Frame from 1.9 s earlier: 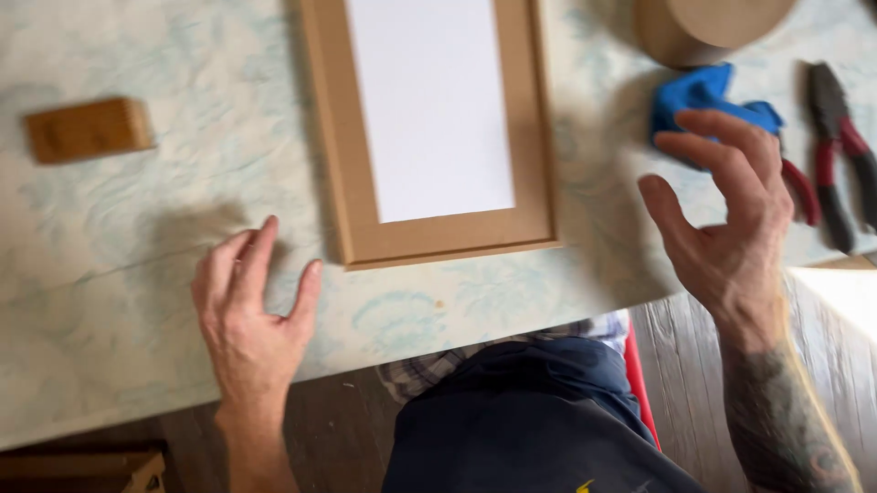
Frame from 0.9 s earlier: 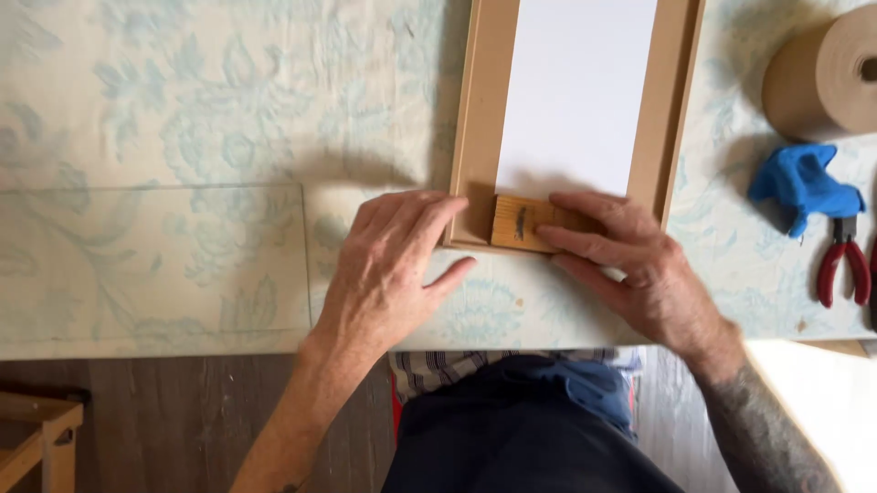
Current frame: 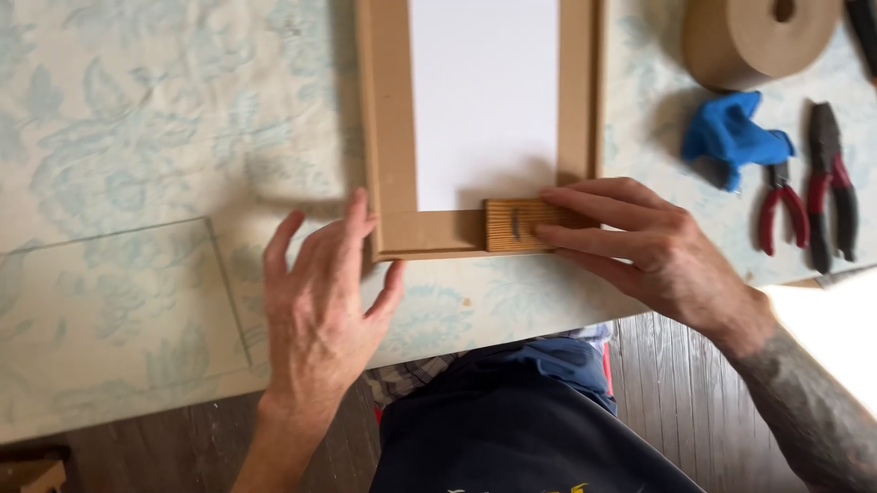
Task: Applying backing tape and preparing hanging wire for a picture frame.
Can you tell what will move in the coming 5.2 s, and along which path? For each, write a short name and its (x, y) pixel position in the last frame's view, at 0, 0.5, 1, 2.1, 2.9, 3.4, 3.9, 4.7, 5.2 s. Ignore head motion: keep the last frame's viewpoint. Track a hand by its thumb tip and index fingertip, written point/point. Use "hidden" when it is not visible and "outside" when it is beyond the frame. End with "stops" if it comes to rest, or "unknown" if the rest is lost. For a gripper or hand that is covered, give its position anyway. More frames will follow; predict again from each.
small wooden block: (534, 225) (428, 225) (186, 143) (102, 100) stops
wooden picture frame with brown backing: (484, 103) (484, 103) (484, 103) outside outside (534, 179) (512, 107) stops
left hand: (403, 253)/(351, 197) (404, 253)/(326, 184) (401, 287)/(358, 246) unknown
right hand: (564, 257)/(541, 228) (463, 258)/(437, 227) (239, 172)/(179, 139) outside unknown

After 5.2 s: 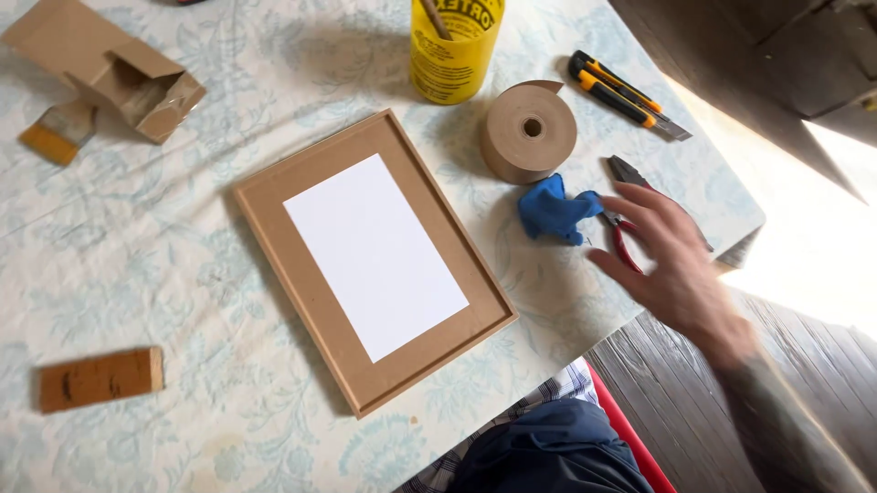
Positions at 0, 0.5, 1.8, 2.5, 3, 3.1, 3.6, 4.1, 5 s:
blue cloth: (555, 210) (590, 201) (315, 161) outside (26, 240) (61, 208) (71, 257) (520, 57) (505, 78)
yellow plastic cup with stick: (454, 45) (454, 45) outside outside outside outside outside stops
roll of brown paper tape: (528, 133) (528, 133) (249, 178) outside outside (13, 222) (18, 265) stops
right hand: (592, 261)/(602, 202) (615, 207)/(587, 203) (260, 273)/(97, 143) outside outside (8, 314)/outside (73, 326)/outside (524, 72)/(508, 37) (543, 321)/(533, 252)

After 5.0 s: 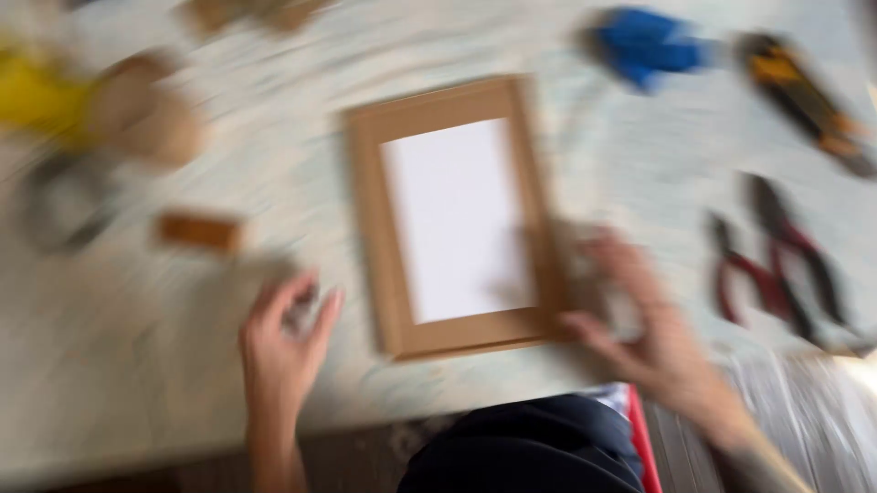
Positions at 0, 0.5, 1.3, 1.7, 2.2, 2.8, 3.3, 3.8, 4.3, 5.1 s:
coil of silver wire: (66, 200) (53, 201) (251, 342) (371, 324) (388, 329) (391, 321) (358, 273) (352, 250) (335, 243) (337, 259)
left hand: (334, 298)/(317, 282) (50, 246)/(23, 210) (179, 377)/(213, 360) (318, 356)/(342, 349) (325, 360)/(365, 331) (325, 341)/(351, 337) (256, 307)/(298, 286) (254, 272)/(267, 299) (224, 275)/(242, 299) (227, 329)/(248, 344)
right hand: (572, 326)/(588, 250) (570, 345)/(570, 294) (370, 350)/(337, 295) (453, 287)/(445, 273) (442, 282)/(428, 251) (376, 272)/(364, 265) (368, 425)/(369, 392) (358, 358)/(373, 364) (485, 338)/(463, 332) (427, 312)/(431, 297)

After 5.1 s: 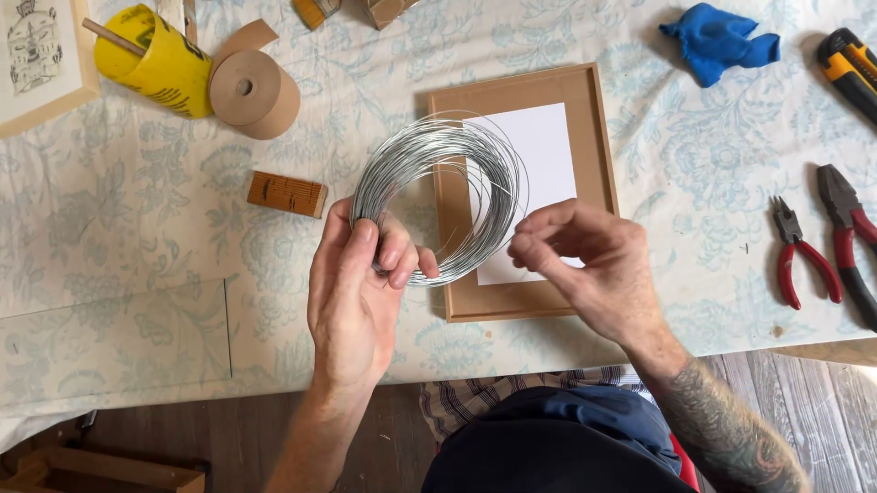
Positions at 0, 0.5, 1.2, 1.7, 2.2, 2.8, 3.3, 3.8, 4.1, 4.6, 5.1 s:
coil of silver wire: (437, 201) (462, 211) (450, 198) (473, 210) (439, 213) (420, 256) (427, 286) (390, 308) (349, 321) (355, 241) (357, 256)
left hand: (366, 226)/(376, 245) (395, 246)/(411, 250) (379, 238)/(412, 212) (408, 261)/(442, 230) (383, 218)/(374, 181) (391, 223)/(407, 211) (397, 232)/(433, 228) (373, 252)/(412, 247) (320, 270)/(364, 255) (339, 283)/(360, 243) (355, 313)/(352, 288)
right hand: (515, 249)/(519, 238) (549, 201)/(550, 201) (553, 236)/(558, 221) (550, 200)/(551, 200) (520, 208)/(519, 195) (432, 198)/(430, 197) (466, 182)/(432, 170) (554, 242)/(468, 208) (600, 175)/(551, 178) (770, 218)/(724, 220) (648, 288)/(631, 269)

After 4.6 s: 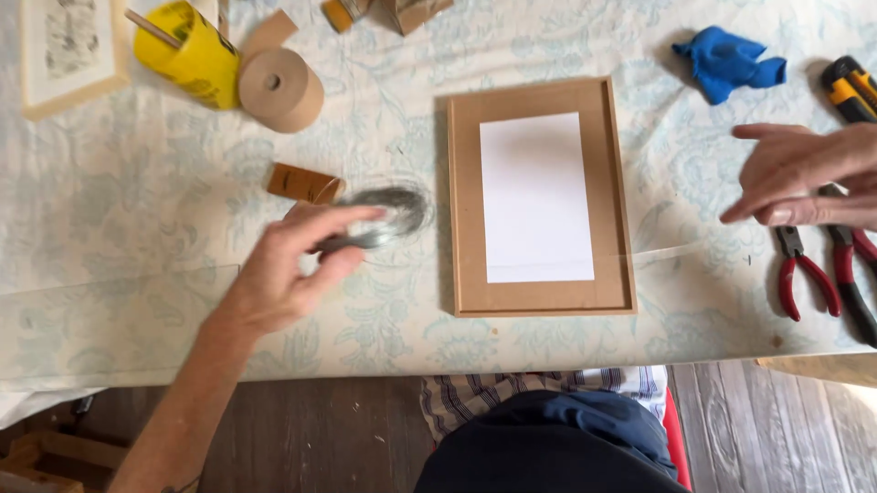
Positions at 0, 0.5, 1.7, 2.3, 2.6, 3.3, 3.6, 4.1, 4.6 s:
coil of silver wire: (373, 219) (368, 242) (377, 209) stops
small red-handled cutting pliers: (802, 271) (802, 271) (802, 271) (802, 271) (802, 271) (802, 271) (802, 271) (670, 261) (480, 237)
left hand: (356, 257)/(379, 220) (362, 298)/(362, 273) (423, 286)/(430, 287) (421, 292)/(427, 291) (418, 296)/(425, 292) (417, 288)/(418, 289) (413, 278)/(413, 278) (427, 250)/(424, 248) (427, 225)/(426, 220)
right hand: (774, 215)/(730, 215) (652, 282)/(636, 264) (649, 275)/(656, 284) (647, 277)/(639, 270) (649, 271)/(642, 265) (655, 237)/(635, 222) (769, 267)/(811, 260) (674, 272)/(643, 262) (498, 250)/(489, 240)

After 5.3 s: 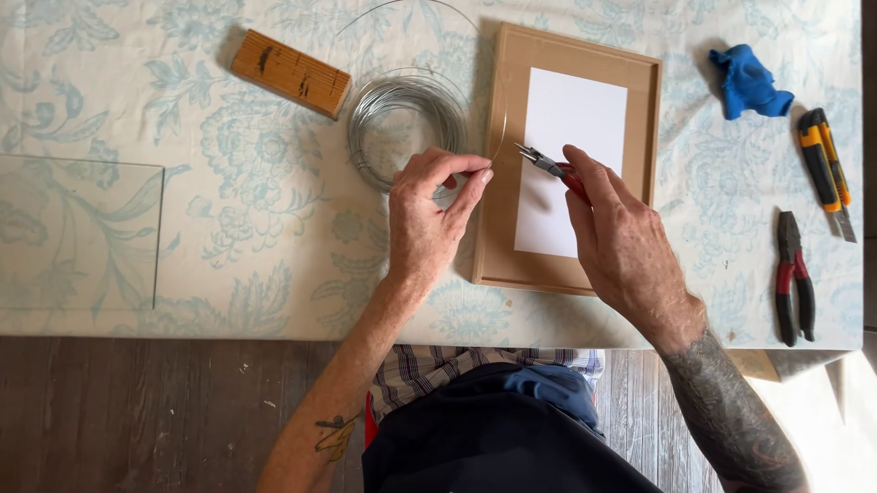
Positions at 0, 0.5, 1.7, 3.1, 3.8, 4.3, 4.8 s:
small wooden block: (290, 73) (290, 73) (290, 73) (290, 73) outside outside hidden
coil of silver wire: (407, 133) (407, 133) (407, 133) (407, 133) (407, 133) (419, 135) (437, 45)
small red-handled cutting pliers: (555, 168) (509, 174) (503, 181) (665, 173) (781, 256) (838, 296) (723, 273)
cut length of wire: hidden hidden (434, 46) hidden hidden (770, 166) (654, 246)
left hand: (490, 171)/(488, 164) (484, 173)/(462, 168) (478, 180)/(437, 172) (458, 226)/(464, 197) outside (403, 204)/(405, 180) (560, 220)/(622, 161)
right hand: (572, 195)/(566, 151) (530, 193)/(523, 152) (492, 187)/(517, 191) (589, 179)/(593, 173) unknown

